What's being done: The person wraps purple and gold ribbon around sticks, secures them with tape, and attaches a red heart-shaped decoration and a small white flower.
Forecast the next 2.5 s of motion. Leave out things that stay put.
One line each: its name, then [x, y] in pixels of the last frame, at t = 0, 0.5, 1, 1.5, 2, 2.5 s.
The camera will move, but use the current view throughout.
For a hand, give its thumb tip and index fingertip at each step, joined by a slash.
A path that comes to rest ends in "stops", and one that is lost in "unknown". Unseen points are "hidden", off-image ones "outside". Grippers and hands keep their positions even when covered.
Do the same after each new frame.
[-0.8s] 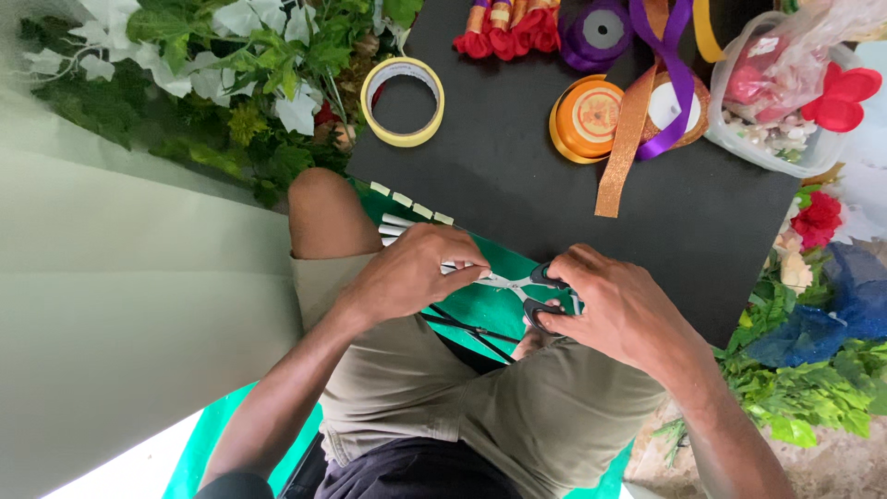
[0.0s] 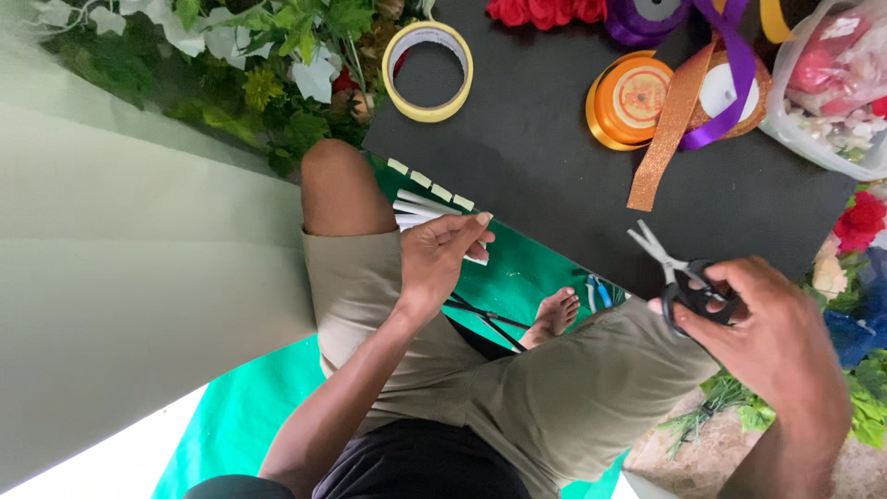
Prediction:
black-handled scissors: [679, 277] [713, 232] [713, 219] stops
left hand: [485, 217]/[488, 224] [489, 210]/[492, 229] [385, 228]/[388, 254] [333, 224]/[330, 239] [336, 214]/[336, 230] [334, 223]/[332, 238]
right hand: [675, 314]/[703, 288] [691, 256]/[737, 245] [701, 247]/[741, 227] [500, 326]/[519, 324] [468, 244]/[476, 240] [461, 245]/[456, 240]

